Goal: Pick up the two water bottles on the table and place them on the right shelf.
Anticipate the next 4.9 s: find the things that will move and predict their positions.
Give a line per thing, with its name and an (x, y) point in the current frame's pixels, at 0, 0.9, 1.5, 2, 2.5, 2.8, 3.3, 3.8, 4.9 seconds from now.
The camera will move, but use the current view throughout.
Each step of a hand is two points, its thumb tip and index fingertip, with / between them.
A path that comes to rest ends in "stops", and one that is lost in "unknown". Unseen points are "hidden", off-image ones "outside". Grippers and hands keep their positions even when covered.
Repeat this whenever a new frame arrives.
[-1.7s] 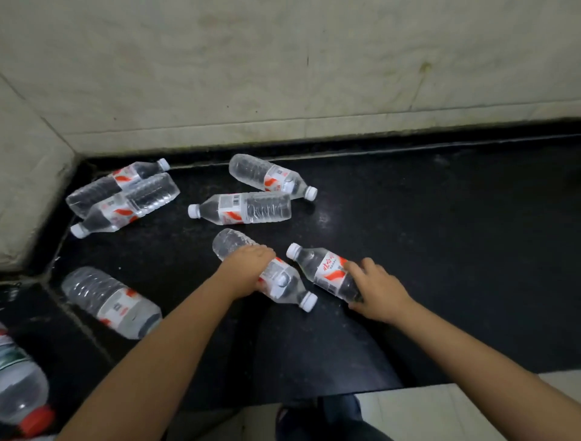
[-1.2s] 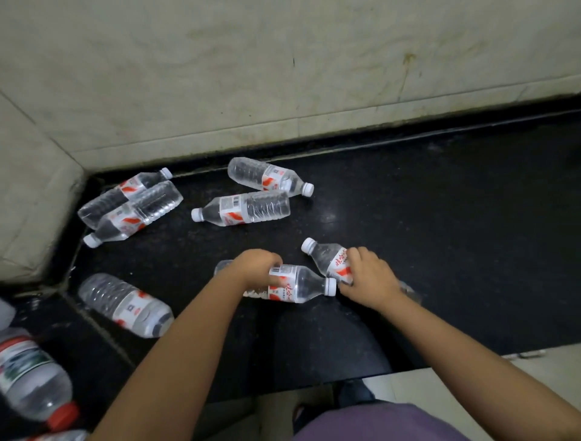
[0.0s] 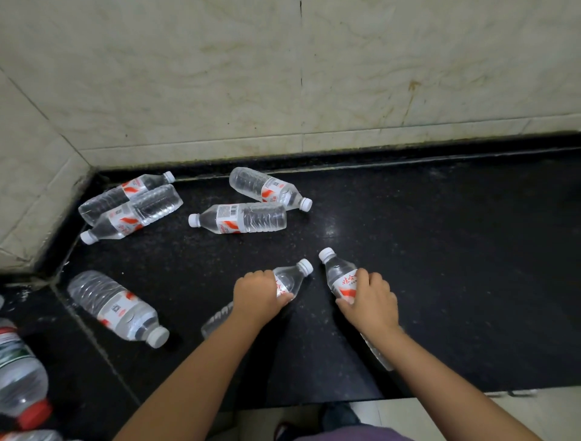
white-capped water bottle: (257, 300) (255, 300) (265, 300) (428, 275) outside outside outside outside outside
white-capped water bottle: (357, 305) (363, 310) (372, 322) outside hidden hidden outside outside outside
left hand: (291, 290)/(267, 275) (300, 293)/(289, 262) (289, 285)/(276, 254) (453, 281)/(452, 237) outside unknown
right hand: (337, 297)/(358, 272) (325, 279)/(329, 251) (339, 291)/(354, 268) (565, 307)/outside unknown

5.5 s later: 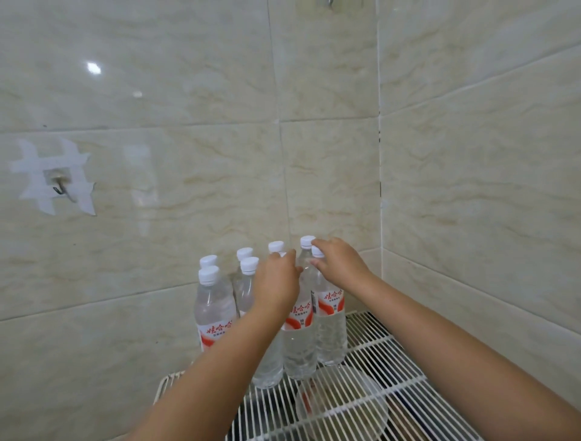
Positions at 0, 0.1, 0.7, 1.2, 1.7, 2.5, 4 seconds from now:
left hand: (298, 261)/(289, 254) (299, 264)/(289, 252) (151, 332)/(155, 310) unknown
right hand: (309, 256)/(309, 241) (311, 259)/(313, 239) (227, 312)/(228, 292) unknown

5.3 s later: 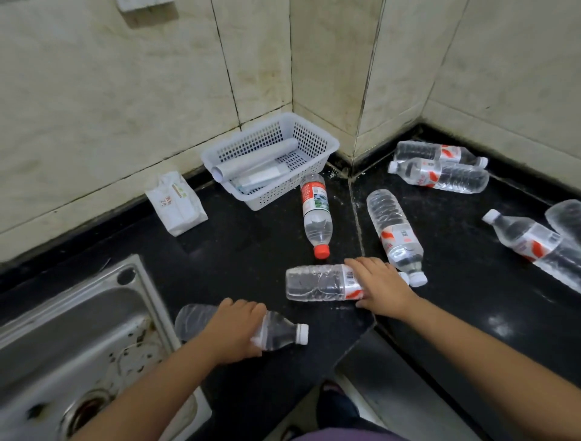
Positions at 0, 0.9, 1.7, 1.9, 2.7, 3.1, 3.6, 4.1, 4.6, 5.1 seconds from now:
white-capped water bottle: (238, 327) (248, 311) (515, 383) outside hidden hidden hidden hidden hidden hidden
white-capped water bottle: (343, 283) (343, 306) outside hidden hidden hidden hidden hidden hidden hidden
left hand: (266, 342)/(265, 308) (271, 298)/(245, 279) outside/(556, 334) outside unknown
right hand: (354, 302)/(345, 255) (313, 293)/(335, 252) outside unknown

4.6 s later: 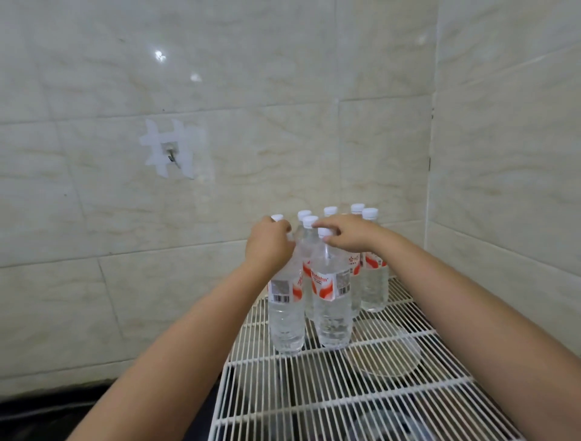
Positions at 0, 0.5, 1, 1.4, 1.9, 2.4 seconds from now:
white-capped water bottle: (330, 288) (334, 294) (327, 282) (323, 283) stops
left hand: (296, 237)/(286, 223) (287, 244)/(292, 232) (293, 238)/(286, 226) stops
right hand: (323, 237)/(310, 221) (313, 242)/(328, 239) (310, 234)/(323, 234) (304, 232)/(313, 221) (310, 235)/(313, 221) (308, 234)/(313, 220)

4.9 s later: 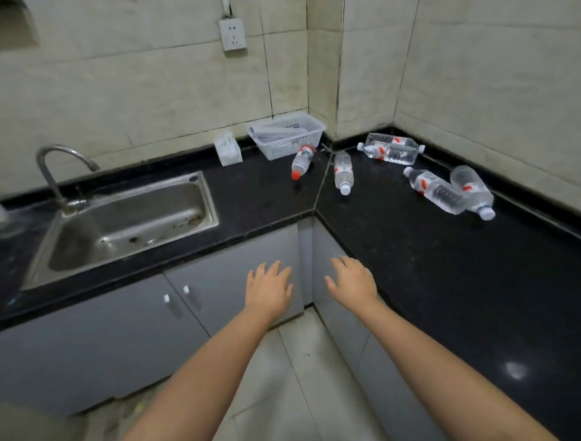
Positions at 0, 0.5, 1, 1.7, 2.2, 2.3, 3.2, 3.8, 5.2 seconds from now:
red-capped water bottle: (302, 161) (302, 161) (303, 166) (306, 177) (320, 194) (321, 195) (476, 258) hidden hidden
white-capped water bottle: (343, 172) (343, 172) (343, 174) (363, 209) (361, 207) (360, 207) (511, 328) hidden hidden
left hand: (291, 281)/(288, 263) (280, 192)/(283, 184) (294, 163)/(309, 156) (317, 177)/(326, 170) (329, 183)/(332, 167) (330, 183)/(332, 167) (485, 260)/(501, 218) unknown
right hand: (327, 277)/(333, 259) (330, 196)/(338, 189) (328, 165)/(345, 156) (363, 207)/(352, 194) (349, 187)/(370, 182) (350, 186)/(371, 180) (505, 284)/(552, 301) unknown

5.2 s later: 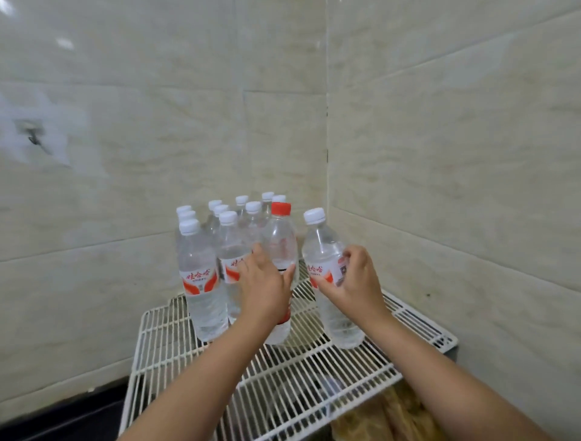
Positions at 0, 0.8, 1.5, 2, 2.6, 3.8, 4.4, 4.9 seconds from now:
red-capped water bottle: (279, 273) (278, 280) (287, 262) (274, 264) (274, 261) hidden hidden hidden
white-capped water bottle: (330, 279) (340, 272) (317, 259) (301, 254) (302, 253) hidden hidden hidden
left hand: (292, 260)/(254, 237) (291, 268)/(254, 244) (292, 219)/(280, 210) (271, 222)/(272, 209) (258, 226)/(256, 200) unknown
right hand: (315, 277)/(339, 254) (329, 268)/(338, 229) (302, 217)/(308, 215) (285, 214)/(285, 206) (285, 241)/(288, 209) unknown

